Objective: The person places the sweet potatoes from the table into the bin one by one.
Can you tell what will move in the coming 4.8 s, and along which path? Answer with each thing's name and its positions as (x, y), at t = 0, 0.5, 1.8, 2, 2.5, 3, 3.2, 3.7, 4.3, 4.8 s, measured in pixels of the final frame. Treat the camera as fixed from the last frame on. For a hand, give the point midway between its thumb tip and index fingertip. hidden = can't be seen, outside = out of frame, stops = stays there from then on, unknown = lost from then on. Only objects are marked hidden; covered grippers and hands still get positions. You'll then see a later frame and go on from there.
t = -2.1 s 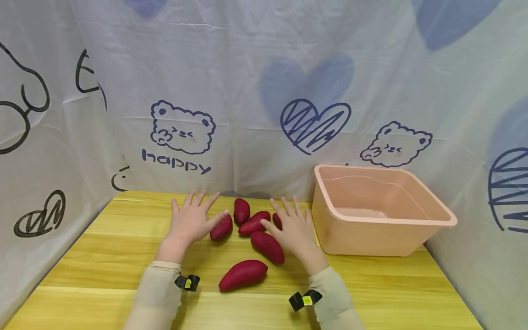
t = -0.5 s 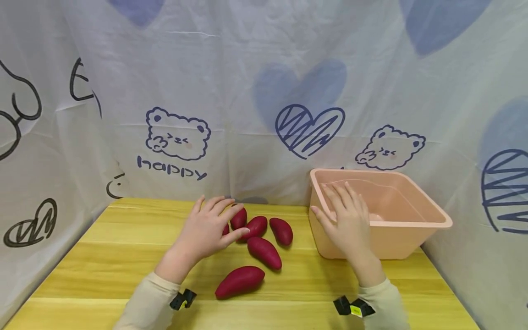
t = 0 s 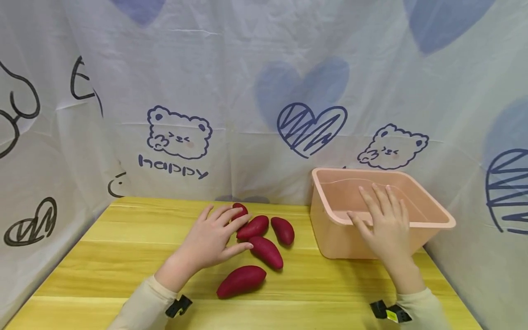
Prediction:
large purple sweet potato: (242, 280) (242, 280) (242, 280) (242, 280) (243, 281) (244, 282) (244, 282) (245, 273) (245, 263) (247, 254)
left hand: (251, 228) (255, 238) (264, 262) (265, 267) (257, 275) (255, 274) (255, 274) (258, 262) (258, 255) (260, 244)
right hand: (348, 199) (359, 208) (363, 212) stops

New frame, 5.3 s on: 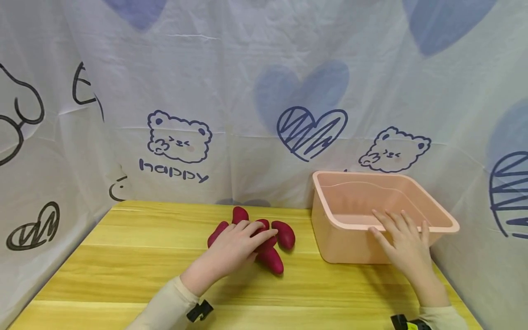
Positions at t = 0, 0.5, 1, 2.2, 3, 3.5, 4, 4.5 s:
large purple sweet potato: (255, 245) (264, 232) (280, 219) (304, 197) (327, 189) (342, 186) (352, 188) (352, 195)
left hand: (266, 239) (277, 226) (291, 215) (313, 195) (334, 186) (345, 184) (354, 187) (355, 191)

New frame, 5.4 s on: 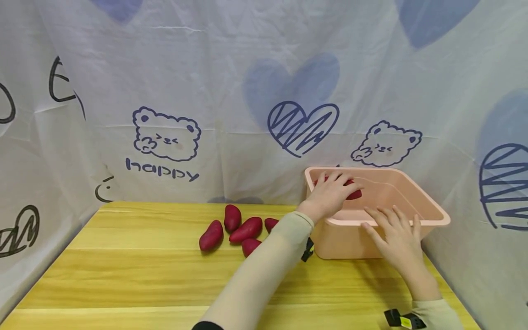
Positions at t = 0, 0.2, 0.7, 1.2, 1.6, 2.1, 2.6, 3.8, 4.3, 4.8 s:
large purple sweet potato: (343, 192) (344, 192) (372, 218) stops
left hand: (348, 189) (348, 189) (347, 187) (346, 188) (340, 185) (332, 184) (323, 194) (307, 225) (296, 246) (288, 257)

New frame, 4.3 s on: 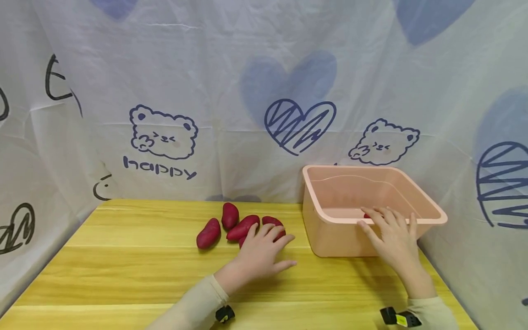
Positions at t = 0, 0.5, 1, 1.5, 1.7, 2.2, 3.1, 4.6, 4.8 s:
medium purple sweet potato: (256, 252) (256, 252) (256, 252) (258, 253) (258, 253) (259, 254) (266, 238) (298, 193) (307, 189)
left hand: (292, 244) (284, 255) (274, 257) (267, 252) (267, 252) (268, 253) (274, 234) (307, 196) (314, 192)

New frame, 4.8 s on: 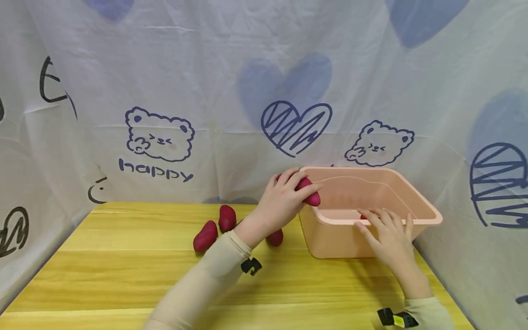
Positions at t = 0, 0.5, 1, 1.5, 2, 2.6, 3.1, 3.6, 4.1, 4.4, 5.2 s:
medium purple sweet potato: (304, 190) (318, 184) (328, 184) (335, 183) (335, 184) (335, 187) (333, 190) (325, 210) stops
left hand: (310, 193) (323, 188) (333, 186) (340, 185) (340, 186) (339, 188) (339, 189) (338, 189) (336, 185) (332, 181) (309, 185)

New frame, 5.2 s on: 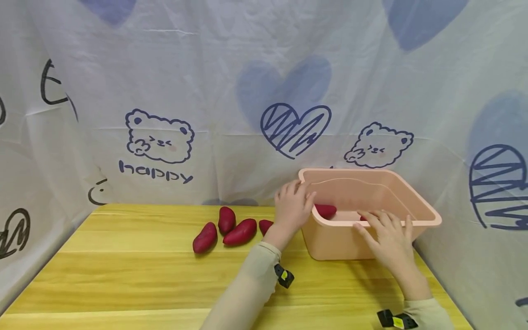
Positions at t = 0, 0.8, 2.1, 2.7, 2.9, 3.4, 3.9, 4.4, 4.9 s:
small purple sweet potato: (270, 232) hidden (271, 232) (271, 232) (271, 232) (272, 226) (275, 215) (277, 207) (282, 201)
left hand: (308, 186) (289, 201) (282, 223) (280, 226) (280, 225) (282, 220) (283, 211) (285, 204) (289, 199)

